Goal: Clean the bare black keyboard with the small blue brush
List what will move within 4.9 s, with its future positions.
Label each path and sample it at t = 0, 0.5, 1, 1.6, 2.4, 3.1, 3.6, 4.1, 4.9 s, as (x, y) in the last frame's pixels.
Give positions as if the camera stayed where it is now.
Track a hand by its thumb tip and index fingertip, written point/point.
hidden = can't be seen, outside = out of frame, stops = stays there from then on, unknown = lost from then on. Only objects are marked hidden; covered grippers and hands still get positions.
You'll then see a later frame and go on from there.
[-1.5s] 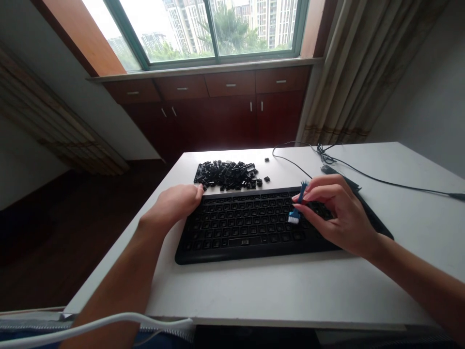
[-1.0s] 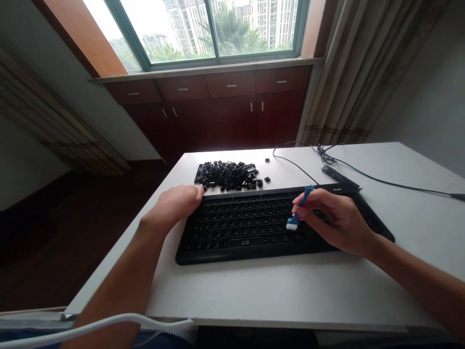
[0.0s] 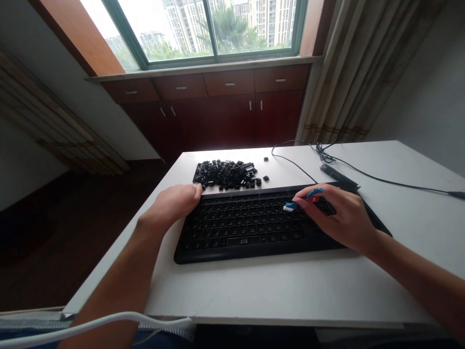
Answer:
small blue brush with white bristles: (302, 200) (294, 211) (309, 203) (307, 202) (302, 213) (303, 208) (315, 191) (308, 200) (323, 201)
right hand: (302, 206)/(300, 202) (294, 215)/(294, 215) (309, 202)/(305, 206) (307, 205)/(294, 196) (301, 211)/(293, 213) (301, 207)/(297, 211) (314, 192)/(307, 189) (307, 198)/(306, 174) (320, 187)/(320, 174)

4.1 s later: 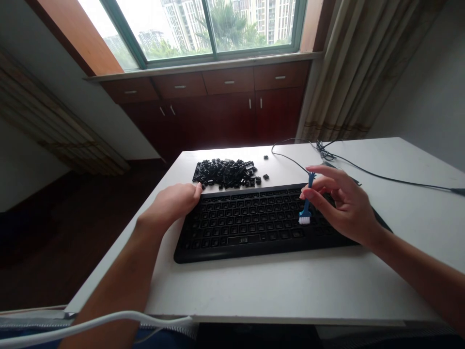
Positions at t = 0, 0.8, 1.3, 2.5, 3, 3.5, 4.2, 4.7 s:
small blue brush with white bristles: (307, 198) (322, 198) (316, 184) (334, 190) (329, 188) (335, 186) (326, 190) (329, 179)
right hand: (306, 195)/(305, 172) (319, 184)/(319, 171) (317, 188)/(320, 179) (330, 168)/(324, 168) (329, 166)/(323, 167) (333, 163)/(326, 164) (324, 169)/(320, 169) (335, 159)/(328, 158)

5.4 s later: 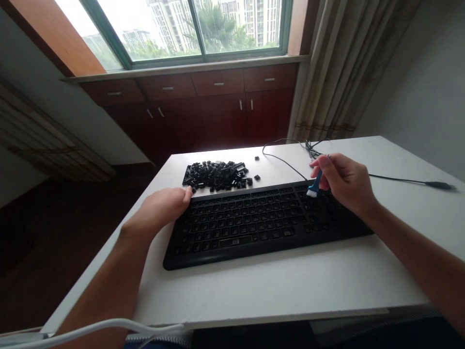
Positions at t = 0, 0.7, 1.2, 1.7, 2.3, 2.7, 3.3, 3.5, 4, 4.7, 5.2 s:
small blue brush with white bristles: (318, 177) (321, 169) (323, 167) (314, 177) (326, 155) (327, 154) (300, 194) (309, 165) (301, 190) (298, 186) (310, 176)
right hand: (321, 161)/(313, 168) (324, 165)/(319, 167) (323, 165)/(316, 166) (314, 168)/(312, 172) (326, 160)/(325, 154) (331, 157)/(323, 150) (303, 182)/(300, 185) (312, 176)/(307, 171) (309, 171)/(301, 182) (315, 168)/(302, 175) (306, 183)/(298, 174)

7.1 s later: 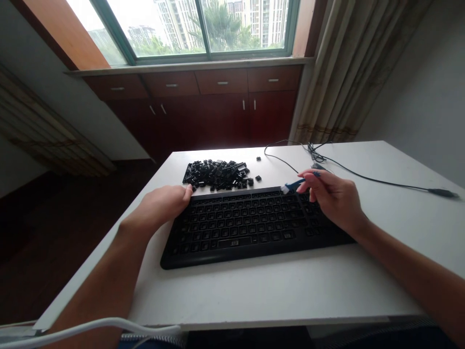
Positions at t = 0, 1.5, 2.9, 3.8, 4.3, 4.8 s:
small blue brush with white bristles: (300, 182) (308, 206) (299, 208) (302, 189) (312, 187) (316, 182)
right hand: (308, 179)/(301, 178) (312, 183)/(304, 199) (310, 188)/(299, 204) (315, 173)/(301, 181) (327, 168)/(309, 174) (316, 173)/(307, 168)

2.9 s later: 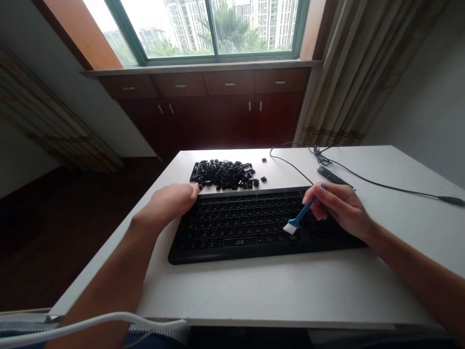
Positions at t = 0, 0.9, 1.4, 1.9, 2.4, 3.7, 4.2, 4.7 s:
small blue brush with white bristles: (304, 209) (308, 191) (318, 189) (322, 185) (320, 186) (326, 180) (332, 178) (318, 175)
right hand: (316, 191)/(305, 206) (321, 176)/(306, 183) (333, 171)/(314, 177) (321, 176)/(313, 171) (335, 166)/(318, 177) (325, 169)/(322, 175) (335, 165)/(330, 176) (324, 171)/(315, 175)

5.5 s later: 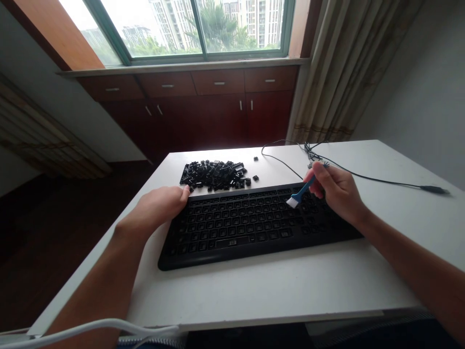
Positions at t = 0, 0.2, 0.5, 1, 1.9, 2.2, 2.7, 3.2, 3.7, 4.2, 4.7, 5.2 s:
small blue brush with white bristles: (306, 187) (301, 187) (306, 182) (302, 177) (284, 202) (291, 197) (296, 187) (294, 192) (295, 188) (290, 213) (298, 190) (297, 196)
right hand: (314, 167)/(304, 183) (306, 174)/(298, 178) (313, 169)/(302, 178) (308, 176)/(296, 176) (293, 198)/(283, 200) (302, 190)/(287, 198) (303, 188)/(292, 189) (302, 194)/(290, 196) (304, 184)/(292, 193) (291, 193)/(290, 206) (299, 195)/(292, 192) (297, 201)/(293, 200)

